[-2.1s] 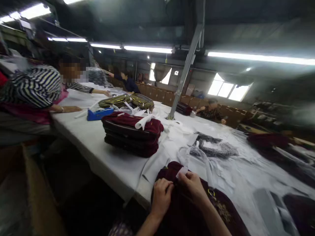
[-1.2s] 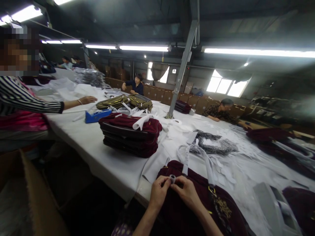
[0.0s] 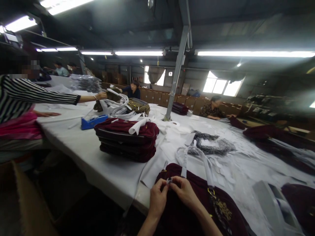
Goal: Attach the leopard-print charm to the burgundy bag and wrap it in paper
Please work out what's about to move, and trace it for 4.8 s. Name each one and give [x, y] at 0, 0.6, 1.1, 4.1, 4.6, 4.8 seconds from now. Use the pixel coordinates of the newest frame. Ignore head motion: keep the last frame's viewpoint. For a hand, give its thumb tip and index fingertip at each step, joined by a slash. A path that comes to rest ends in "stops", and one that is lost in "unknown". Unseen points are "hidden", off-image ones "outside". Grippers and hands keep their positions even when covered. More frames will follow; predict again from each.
small white wrapping paper: [169, 181] [169, 181] [171, 181] [174, 185] stops
left hand: [168, 183]/[169, 186] [169, 185]/[171, 188] [170, 185]/[172, 187] [168, 193]/[171, 189] [168, 193]/[171, 191] [170, 192]/[172, 192]

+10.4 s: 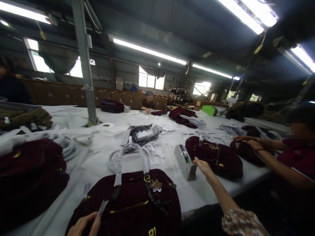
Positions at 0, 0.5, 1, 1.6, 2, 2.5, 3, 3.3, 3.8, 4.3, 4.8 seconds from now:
small white wrapping paper: hidden hidden [101, 210] [102, 208] [101, 209] [100, 209] [101, 208] [99, 211] [93, 213] [95, 213] [100, 213]
piece of clear tape: [191, 161] [193, 161] [198, 180] [95, 225] [99, 215] [98, 213] [98, 213] hidden hidden hidden hidden
right hand: [195, 157]/[194, 163] [195, 162]/[195, 164] [200, 178]/[200, 184] [98, 224]/[98, 231] [99, 214]/[101, 222] [96, 214]/[99, 220] [98, 213]/[100, 221] [101, 213]/[100, 219] [114, 196]/[111, 191] [93, 217]/[91, 214] [98, 214]/[98, 215]

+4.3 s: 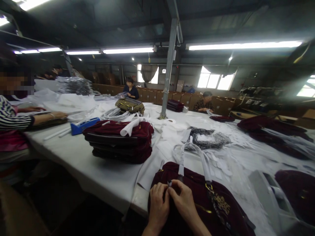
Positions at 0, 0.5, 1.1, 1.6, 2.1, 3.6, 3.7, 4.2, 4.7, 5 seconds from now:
leopard-print charm: [221, 204] [221, 204] [221, 204] [221, 204] [221, 204] [217, 203] [216, 202] [217, 198] [214, 208] [215, 213]
left hand: [166, 190]/[169, 192] [169, 188]/[166, 181] [170, 201]/[174, 193] [169, 200]/[172, 193] [168, 197]/[171, 190] [215, 202]/[206, 190] [212, 202]/[207, 194] [211, 192]/[210, 191] [219, 211]/[217, 207] [217, 214]/[217, 213]
right hand: [171, 188]/[169, 184] [173, 188]/[172, 189] [174, 186]/[175, 187] [174, 187]/[174, 186] [185, 199]/[180, 189] [226, 203]/[225, 199] [223, 202]/[223, 200] [222, 199]/[217, 197] unknown

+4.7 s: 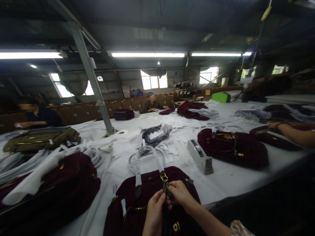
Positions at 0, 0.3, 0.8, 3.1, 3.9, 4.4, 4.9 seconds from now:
leopard-print charm: [167, 193] [169, 195] [165, 188] [165, 183] [164, 189] [167, 189] [167, 190]
thin plastic tag fastener: hidden hidden hidden [179, 178] [170, 179] [168, 181] [168, 182]
left hand: [168, 194]/[168, 190] [167, 197]/[169, 195] [174, 201]/[169, 185] [174, 190]/[174, 190] [165, 177]/[162, 180] [166, 180]/[164, 183] [165, 180]/[165, 184]

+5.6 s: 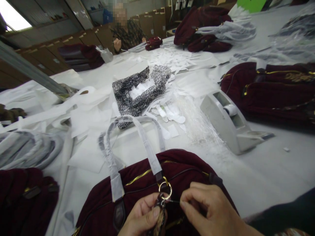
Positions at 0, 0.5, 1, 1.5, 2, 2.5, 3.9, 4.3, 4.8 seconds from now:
leopard-print charm: [160, 222] [166, 224] [169, 225] [173, 226] [175, 219] [180, 215] [171, 222] [174, 198] [172, 199]
left hand: [160, 210]/[167, 199] [164, 210]/[167, 199] [166, 211]/[168, 202] [170, 211]/[172, 201] unknown
right hand: [185, 203]/[186, 215] [183, 201]/[184, 211] [181, 206]/[178, 213] [177, 204]/[174, 210] [183, 198]/[173, 196] [176, 195]/[171, 200] [169, 209]/[167, 216] [183, 180]/[178, 183] [179, 178]/[177, 188]

